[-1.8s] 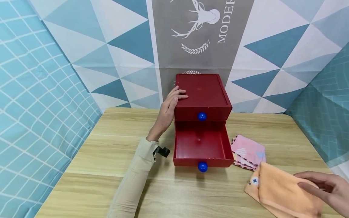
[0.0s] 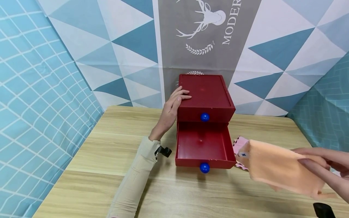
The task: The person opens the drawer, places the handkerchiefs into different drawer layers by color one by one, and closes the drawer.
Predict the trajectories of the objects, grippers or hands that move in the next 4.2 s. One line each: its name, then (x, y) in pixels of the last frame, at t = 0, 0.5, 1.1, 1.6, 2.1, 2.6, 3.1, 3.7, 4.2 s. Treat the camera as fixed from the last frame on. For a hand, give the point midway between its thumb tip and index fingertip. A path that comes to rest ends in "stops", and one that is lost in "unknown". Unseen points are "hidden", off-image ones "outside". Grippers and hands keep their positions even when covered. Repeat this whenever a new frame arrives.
orange handkerchief: (284, 167) (265, 156) (232, 132) (214, 133) (205, 136) (206, 139) (202, 140) (202, 137) (202, 137)
right hand: (300, 155) (285, 144) (249, 124) (227, 127) (212, 127) (209, 130) (207, 132) (221, 129) (210, 169)

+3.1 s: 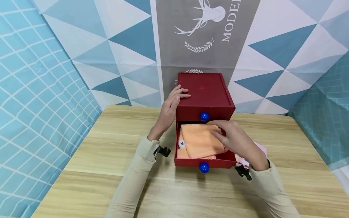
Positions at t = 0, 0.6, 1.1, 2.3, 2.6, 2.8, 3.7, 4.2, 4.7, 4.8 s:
red drawer with blue knob: (204, 162) (204, 162) (204, 162) (206, 157) (205, 157) (204, 156) (204, 149) (203, 144) (202, 138) (202, 137)
right hand: (206, 132) (221, 129) (209, 169) (192, 163) (190, 163) (189, 161) (189, 153) (189, 149) (189, 143) (189, 141)

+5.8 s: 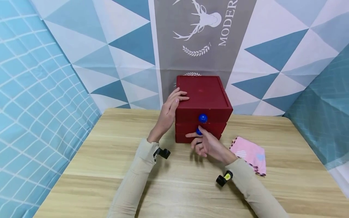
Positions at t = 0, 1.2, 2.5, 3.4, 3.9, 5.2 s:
red drawer with blue knob: (191, 139) (197, 139) (198, 145) (199, 154) (200, 165) (201, 173)
right hand: (190, 133) (189, 145) (192, 156) (193, 169) (194, 183) (222, 177)

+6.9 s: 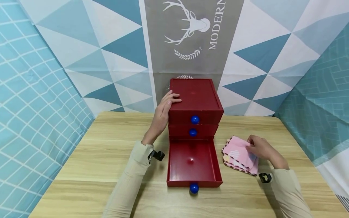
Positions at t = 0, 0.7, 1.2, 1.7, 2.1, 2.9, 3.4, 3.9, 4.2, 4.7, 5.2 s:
pink patterned handkerchief: (240, 156) (241, 155) (242, 149) (234, 144) (215, 149) (194, 161) (192, 165) stops
red drawer with blue knob: (194, 174) (194, 174) (194, 174) (194, 174) (194, 174) (194, 174) (194, 174) (194, 174) (194, 174) (194, 174) (186, 179)
right hand: (246, 147) (245, 143) (246, 140) (241, 138) (224, 144) (198, 155) (192, 157) (192, 155) (190, 157) (190, 202) (186, 195)

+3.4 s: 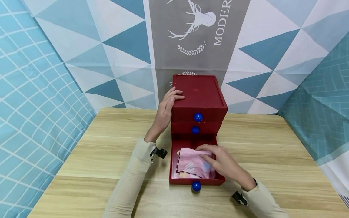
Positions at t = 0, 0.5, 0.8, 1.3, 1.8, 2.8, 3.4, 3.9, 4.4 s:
red drawer with blue knob: (196, 180) (196, 180) (196, 180) (196, 180) (193, 179) (192, 161) (193, 153) (192, 146) (191, 138)
right hand: (195, 156) (195, 154) (194, 156) (193, 201) (189, 193) (189, 170) (189, 161) (189, 155) (189, 146)

